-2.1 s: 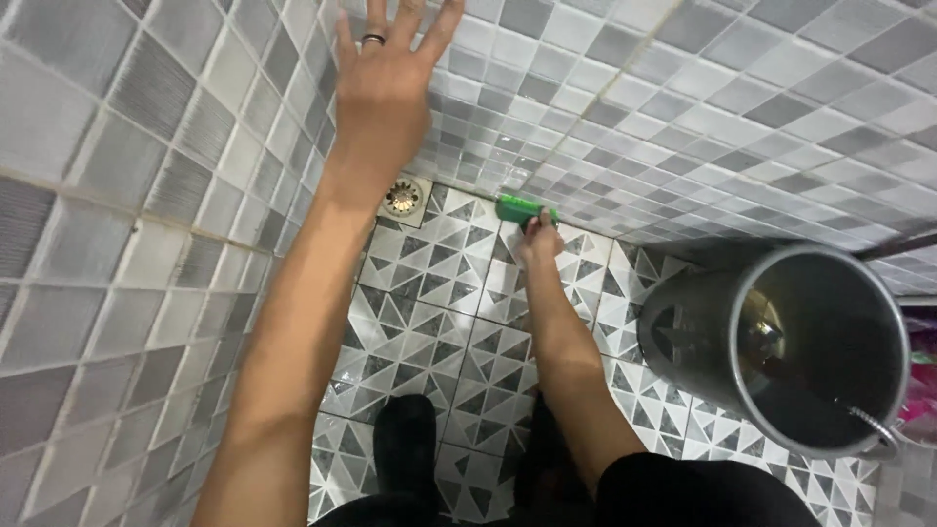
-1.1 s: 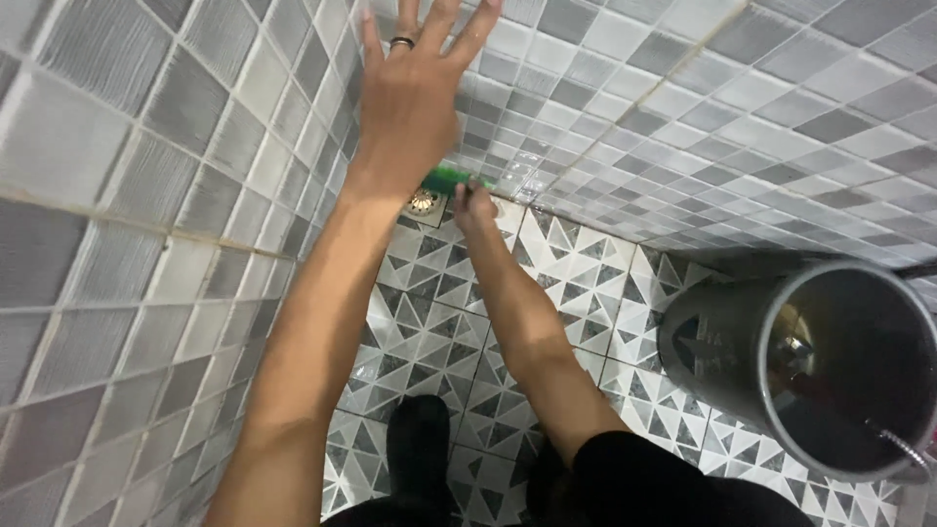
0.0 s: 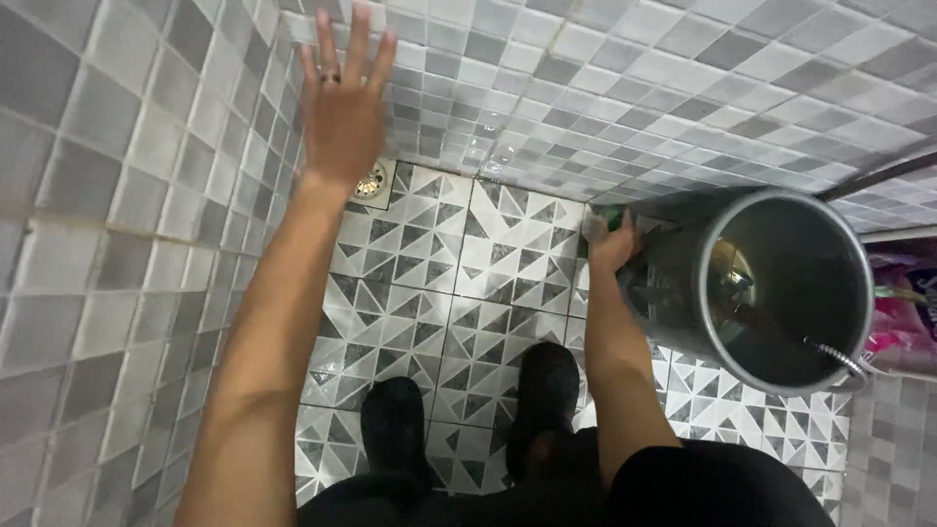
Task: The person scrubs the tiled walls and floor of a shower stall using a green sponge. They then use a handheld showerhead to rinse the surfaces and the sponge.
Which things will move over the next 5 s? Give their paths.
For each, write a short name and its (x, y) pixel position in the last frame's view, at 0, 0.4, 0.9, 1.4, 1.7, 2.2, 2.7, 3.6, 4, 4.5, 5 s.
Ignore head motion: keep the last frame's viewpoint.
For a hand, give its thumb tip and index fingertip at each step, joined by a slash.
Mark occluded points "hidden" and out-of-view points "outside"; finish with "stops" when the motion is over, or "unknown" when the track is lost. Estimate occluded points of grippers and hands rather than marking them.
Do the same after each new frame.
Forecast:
green scrubbing sponge: (611, 218) (489, 207) (586, 235) (556, 228) (483, 227) (516, 205) (529, 197) (531, 207) (448, 318) (458, 191) (444, 188)
left hand: (351, 101)/(391, 30) (339, 146)/(379, 89) (351, 164)/(385, 121) (359, 169)/(382, 132) (340, 172)/(360, 135) (313, 214)/(331, 170) (287, 282)/(305, 235) (312, 313)/(314, 281) (309, 326)/(312, 290) (307, 347)/(311, 312) (360, 344)/(346, 311)
right hand: (601, 216)/(624, 209) (483, 220)/(484, 227) (571, 249)/(592, 231) (552, 261)/(561, 243) (500, 245)/(503, 229) (531, 215)/(515, 183) (549, 212)/(544, 181) (527, 235)/(545, 215) (470, 316)/(452, 300) (467, 218)/(475, 192) (459, 215)/(456, 196)

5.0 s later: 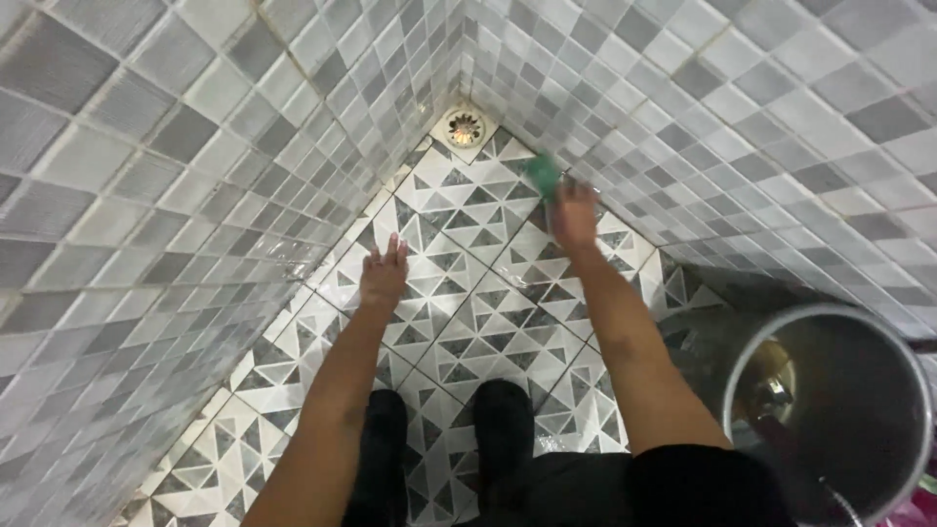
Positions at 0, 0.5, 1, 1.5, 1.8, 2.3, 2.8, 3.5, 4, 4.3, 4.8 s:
green scrubbing sponge: (545, 177) (419, 229) (419, 207) (536, 165) (479, 246) (568, 229) (599, 304) (426, 156) (559, 207) (503, 151) (576, 214)
left hand: (402, 278)/(405, 245) (395, 289)/(380, 242) (397, 290)/(379, 242) (396, 287)/(379, 243) (396, 282)/(384, 240) (430, 265)/(423, 220) (567, 297)/(576, 284) (432, 186)/(417, 162) (543, 227)/(543, 208) (500, 181)/(498, 173) (547, 223)/(545, 217)
right hand: (546, 208)/(553, 189) (440, 238)/(438, 222) (444, 221)/(441, 205) (530, 200)/(543, 177) (506, 263)/(503, 246) (576, 256)/(578, 239) (624, 278)/(638, 266) (616, 268)/(624, 276) (630, 276)/(632, 278) (619, 286)/(631, 265) (626, 290)/(626, 260)

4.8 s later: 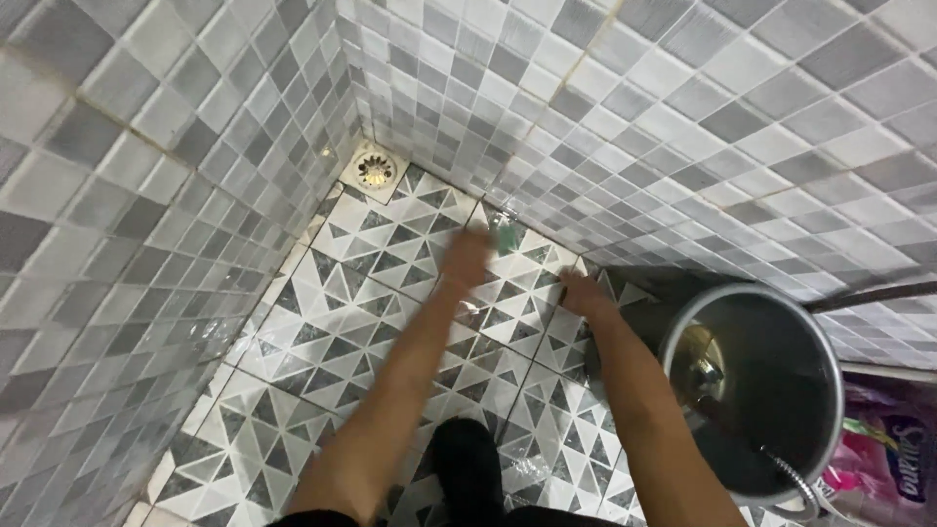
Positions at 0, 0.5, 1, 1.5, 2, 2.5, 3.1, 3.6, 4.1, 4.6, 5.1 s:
green scrubbing sponge: (504, 236) (359, 241) (438, 291) (558, 242) (402, 286) (575, 254) (503, 280) (507, 220) (432, 197) (311, 286) (330, 241)
left hand: (477, 249)/(475, 243) (359, 269)/(351, 255) (387, 268)/(395, 255) (308, 262)/(323, 242) (316, 239)/(330, 215) (318, 250)/(331, 225) (310, 259)/(311, 239) (310, 260)/(313, 238) (277, 300)/(281, 278) (228, 362)/(223, 332) (220, 367)/(225, 336)
right hand: (564, 300)/(560, 271) (520, 296)/(551, 260) (456, 307)/(445, 276) (554, 266)/(565, 245) (432, 291)/(416, 277) (558, 276)/(578, 264) (521, 300)/(521, 289) (494, 247)/(512, 234) (446, 221)/(444, 206) (338, 285)/(335, 274) (355, 258)/(352, 243)

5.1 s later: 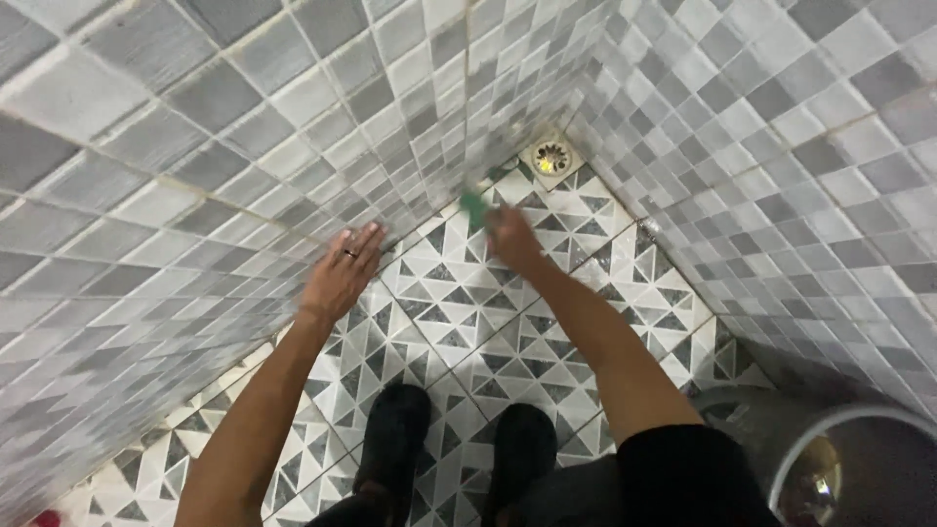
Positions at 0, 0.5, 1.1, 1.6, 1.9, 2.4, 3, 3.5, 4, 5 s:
green scrubbing sponge: (474, 208) (578, 175) (638, 249) (560, 227) (585, 305) (582, 237) (713, 333) (594, 190) (478, 233) (573, 187)
left hand: (364, 271)/(378, 248) (392, 277)/(404, 257) (436, 254)/(448, 237) (437, 271)/(462, 255) (440, 273)/(467, 260) (437, 278)/(457, 261) (429, 270)/(455, 260) (441, 278)/(456, 261) (387, 298)/(400, 273) (366, 310)/(400, 283)
right hand: (489, 231)/(492, 217) (562, 210)/(579, 191) (626, 284)/(635, 270) (558, 260)/(570, 245) (601, 325)/(608, 317) (578, 263)/(584, 262) (684, 346)/(710, 346) (580, 217)/(598, 205) (495, 242)/(499, 246) (557, 218)/(572, 208)

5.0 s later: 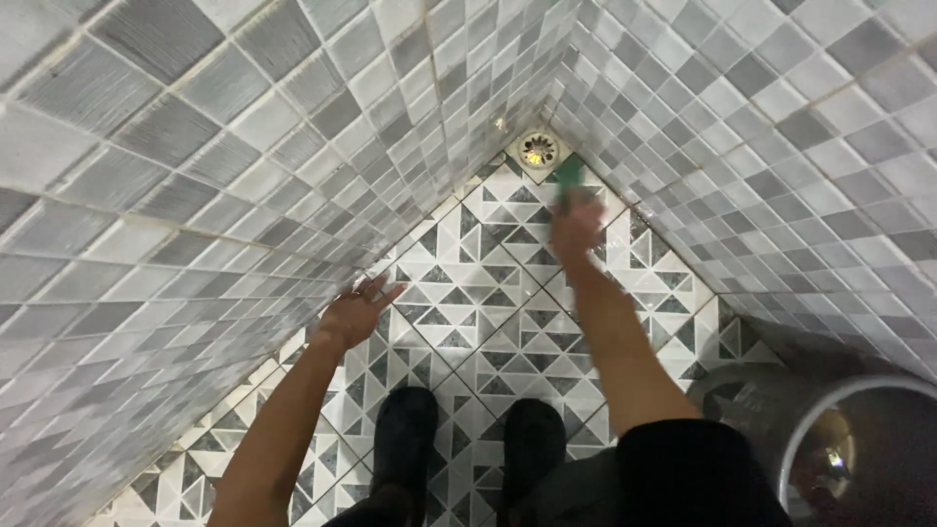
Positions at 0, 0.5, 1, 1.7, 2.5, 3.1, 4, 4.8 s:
green scrubbing sponge: (567, 174) (549, 243) (550, 249) (653, 248) (699, 288) (696, 304) (596, 190) (580, 174)
left hand: (369, 318)/(401, 287) (393, 291)/(401, 278) (445, 263)/(461, 255) (425, 267)/(444, 252) (435, 276)/(450, 252) (436, 269)/(448, 249) (443, 275)/(446, 248) (449, 281)/(444, 250)
right hand: (554, 207)/(568, 195) (562, 273)/(563, 259) (564, 283)/(566, 269) (628, 272)/(642, 266) (663, 303)/(688, 293) (683, 332)/(699, 318) (604, 223)/(606, 204) (587, 203)/(588, 181)

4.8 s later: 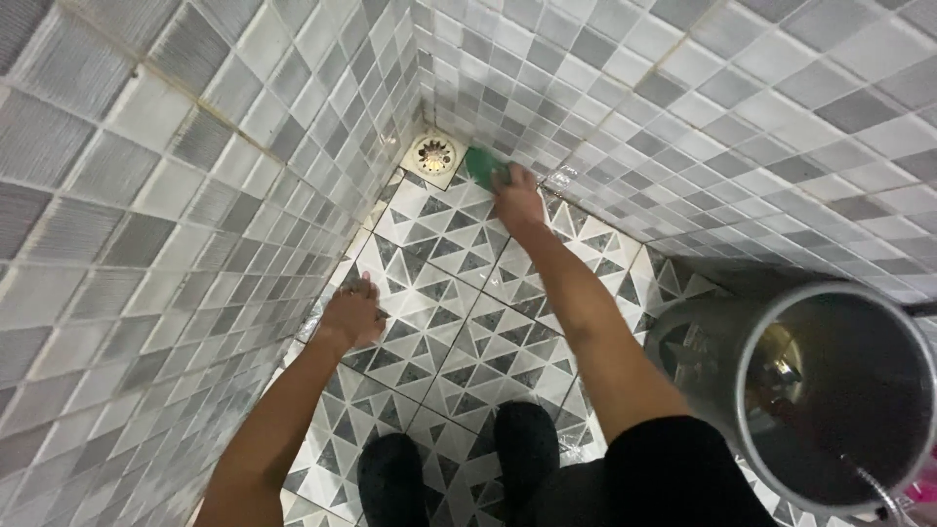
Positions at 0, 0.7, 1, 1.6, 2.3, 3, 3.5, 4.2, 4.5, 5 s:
green scrubbing sponge: (485, 167) (494, 163) (502, 172) (490, 181) (409, 178) (394, 200) (631, 245) (502, 259) (628, 293) (443, 197)
left hand: (386, 319)/(372, 286) (388, 313)/(375, 282) (385, 315)/(375, 283) (379, 305)/(375, 277) (363, 326)/(366, 288) (362, 324)/(352, 286) (365, 325)/(355, 288) (365, 313)/(358, 306) (375, 283)/(375, 288) (337, 339)/(347, 310)
right hand: (501, 194)/(495, 171) (506, 193)/(505, 169) (521, 210)/(509, 183) (495, 217)/(501, 209) (423, 211)/(416, 184) (412, 228)/(410, 216) (615, 272)/(634, 259) (515, 284)/(518, 271) (619, 319)/(630, 307) (450, 228)/(453, 214)

